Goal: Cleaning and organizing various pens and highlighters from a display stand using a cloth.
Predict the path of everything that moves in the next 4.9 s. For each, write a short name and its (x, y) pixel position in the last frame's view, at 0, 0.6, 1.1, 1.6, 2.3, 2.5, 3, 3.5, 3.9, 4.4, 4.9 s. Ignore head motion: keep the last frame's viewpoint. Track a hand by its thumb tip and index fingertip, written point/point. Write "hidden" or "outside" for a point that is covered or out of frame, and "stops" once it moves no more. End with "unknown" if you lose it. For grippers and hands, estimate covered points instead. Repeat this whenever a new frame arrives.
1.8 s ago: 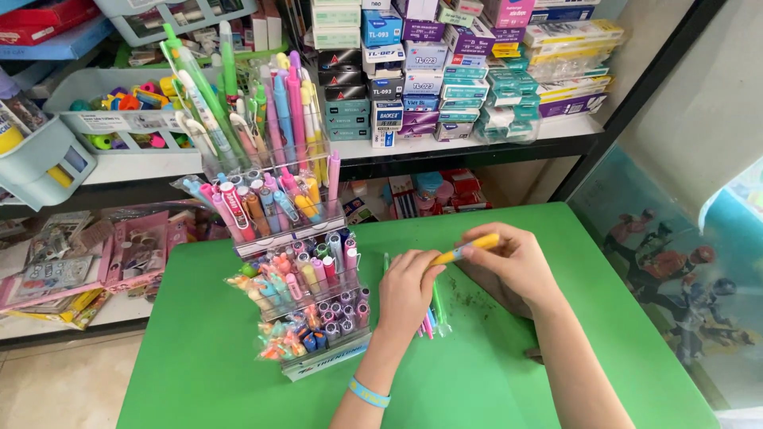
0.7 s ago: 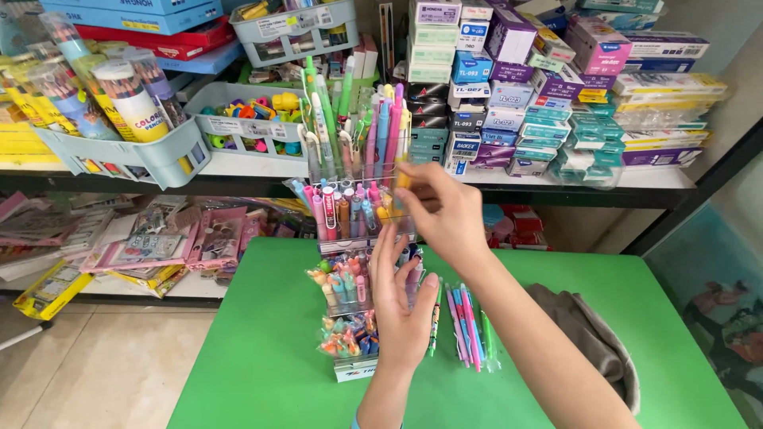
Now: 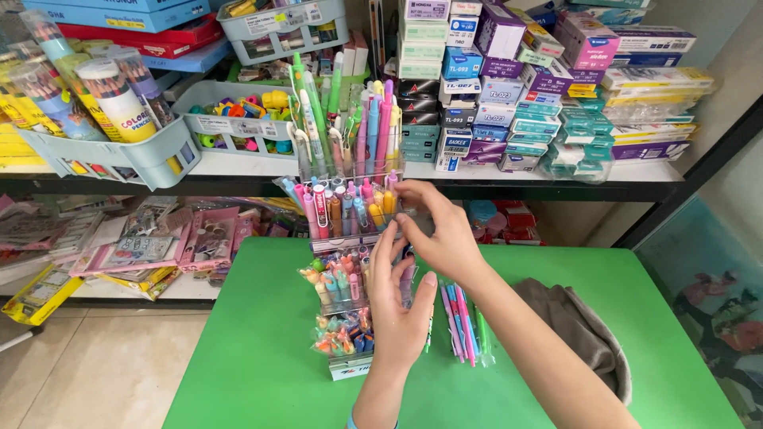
plain green pen: (482, 330) (482, 330) (491, 288) (509, 257) (512, 179) (422, 174) (389, 208) (396, 209) stops
hot pink pen: (465, 323) (465, 323) (465, 323) (465, 323) (465, 323) (465, 323) (465, 323) (465, 323) (465, 323) (476, 302) (492, 258)
left hand: (432, 276)/(392, 224) (479, 289)/(469, 253) (492, 303)/(470, 270) (491, 295)/(490, 278) (414, 281)/(391, 234) (370, 267)/(352, 227) (389, 262)/(365, 223) (443, 274)/(424, 236) (466, 301)/(459, 265) (465, 305)/(452, 273) (485, 293)/(477, 295)
right hand: (402, 217)/(397, 188) (476, 296)/(479, 281) (489, 297)/(496, 274) (507, 266)/(532, 225) (517, 179)/(585, 158) (419, 182)/(453, 142) (395, 208)/(391, 191) (456, 226)/(458, 204) (466, 305)/(470, 287) (468, 305)/(477, 284) (491, 269)/(493, 249)

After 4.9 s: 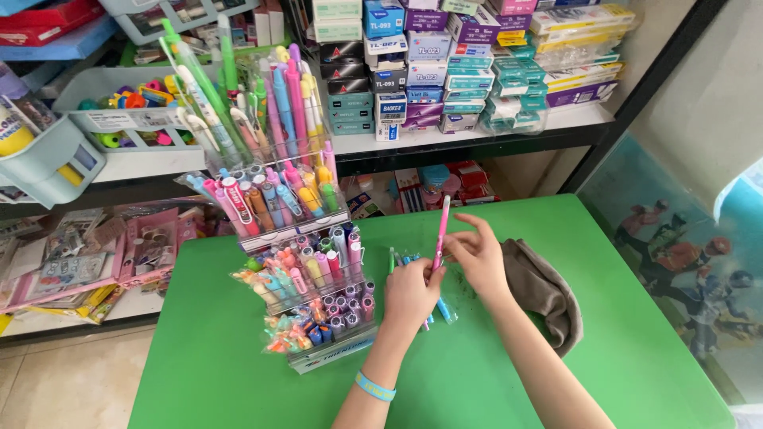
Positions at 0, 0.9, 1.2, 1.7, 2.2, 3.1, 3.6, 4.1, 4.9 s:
hot pink pen: (441, 235) (330, 129) (329, 122) (296, 157) (313, 188) (321, 185) stops
blue pen with red band: (442, 305) (442, 305) (442, 305) (442, 305) (442, 305) (445, 230) (433, 174) (323, 109) (313, 166)
left hand: (443, 268)/(436, 271) (381, 258)/(398, 253) (371, 256)/(385, 252) (378, 260)/(388, 256) (370, 256)/(378, 251) (443, 288)/(418, 242) (378, 257)/(364, 230) (368, 257)/(363, 243) (363, 258)/(360, 244)
right hand: (446, 243)/(447, 222) (340, 139)/(393, 79) (338, 135)/(390, 71) (305, 180)/(296, 125) (330, 194)/(314, 160) (444, 249)/(478, 191) (431, 177)/(485, 126) (330, 111)/(354, 58) (330, 169)/(312, 152)

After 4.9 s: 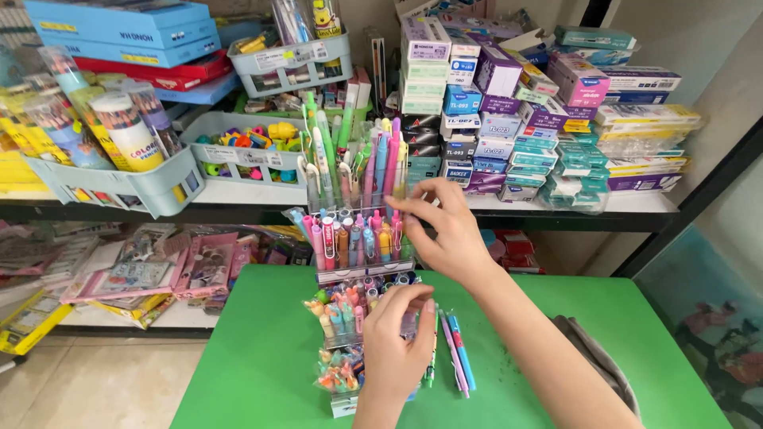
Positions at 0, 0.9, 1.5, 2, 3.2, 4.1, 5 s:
blue pen with red band: (461, 350) (461, 350) (476, 305) (466, 277) (397, 211) (400, 231) (405, 239)
left hand: (429, 304)/(427, 291) (436, 301)/(435, 291) (487, 324)/(482, 297) (448, 317)/(446, 293) (424, 296)/(395, 254) (418, 292)/(392, 253) (426, 290)/(399, 250)
right hand: (408, 220)/(396, 204) (459, 288)/(457, 274) (475, 316)/(492, 265) (469, 289)/(504, 238) (395, 214)/(414, 169) (399, 232)/(400, 202) (422, 249)/(413, 215)

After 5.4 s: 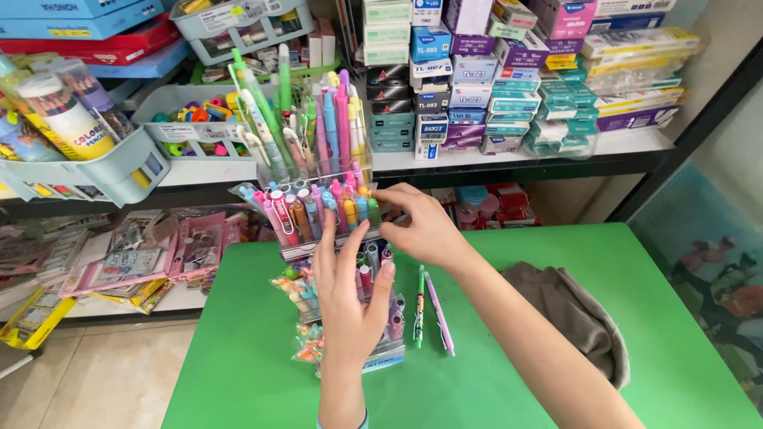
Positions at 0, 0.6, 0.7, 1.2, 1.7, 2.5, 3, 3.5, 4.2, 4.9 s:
lilac wrapped pen: (360, 179) (373, 182) (377, 166) (400, 142) (346, 166) (324, 188) (333, 212) stops
lilac click pen: (440, 313) (440, 313) (440, 313) (440, 313) (440, 313) (440, 313) (440, 313) (440, 313) (444, 311) (473, 236)
left hand: (389, 262)/(363, 224) (388, 263)/(366, 226) (386, 263)/(366, 227) (355, 275)/(355, 238) (360, 283)/(365, 242) (368, 273)/(371, 240) (371, 271)/(365, 242) (374, 270)/(373, 240) (387, 273)/(392, 255) (411, 293)/(399, 257)
right hand: (385, 227)/(372, 194) (371, 185)/(368, 178) (377, 163)/(371, 154) (429, 111)/(425, 100) (354, 142)/(358, 125) (308, 172)/(307, 138) (352, 212)/(329, 191) (385, 195)/(381, 185) (437, 307)/(445, 284) (446, 237)/(430, 218)

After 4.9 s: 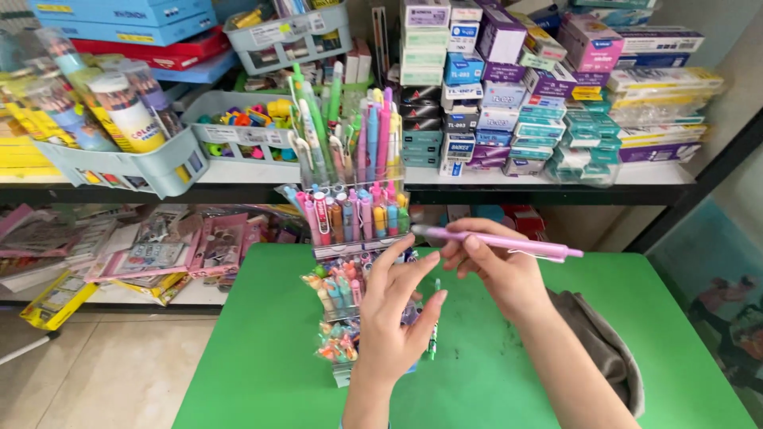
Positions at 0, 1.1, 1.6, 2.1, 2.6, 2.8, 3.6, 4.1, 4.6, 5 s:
lilac click pen: (501, 243) (400, 164) (396, 166) (402, 170) (396, 187) stops
green patterned pen: (434, 324) (434, 324) (434, 324) (434, 324) (434, 324) (434, 324) (434, 324) (437, 317) (484, 287) (439, 281)
left hand: (439, 292)/(431, 256) (402, 269)/(406, 260) (407, 270)/(410, 262) (408, 271)/(411, 263) (417, 274)/(420, 267) (414, 275)/(417, 269) (413, 274)/(416, 267) (412, 272)/(413, 263) (450, 303)/(449, 264) (411, 289)/(411, 262)
right hand: (471, 244)/(456, 226) (399, 173)/(413, 122) (396, 188)/(409, 161) (399, 168)/(410, 162) (395, 187)/(407, 191) (400, 167)/(409, 154) (418, 187)/(417, 181) (434, 317)/(448, 294) (484, 272)/(469, 268) (457, 294)/(430, 271)

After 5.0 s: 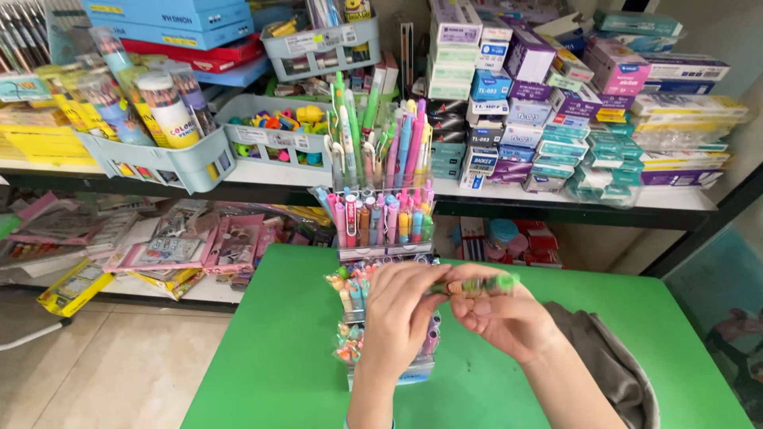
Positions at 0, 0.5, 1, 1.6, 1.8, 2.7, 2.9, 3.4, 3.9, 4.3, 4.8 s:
green patterned pen: (471, 286) (472, 192) (465, 116) (447, 145) (436, 132) (434, 157) (434, 164) (437, 179) hidden hidden hidden
left hand: (439, 293)/(442, 267) (413, 270)/(411, 246) (421, 271)/(423, 261) (426, 274)/(428, 265) (429, 275)/(431, 267) (429, 277)/(431, 267) (431, 276)/(433, 267) (438, 277)/(442, 270) (440, 275)/(444, 267) (444, 277)/(447, 269) (354, 264)/(327, 237)
right hand: (484, 302)/(456, 277) (476, 196)/(507, 154) (460, 117)/(518, 73) (439, 154)/(476, 106) (428, 134)/(459, 77) (426, 144)/(441, 144) (431, 149)/(451, 157) (437, 161)/(451, 168) (428, 170)/(446, 170) (423, 188)/(434, 188) (443, 191)/(442, 180)

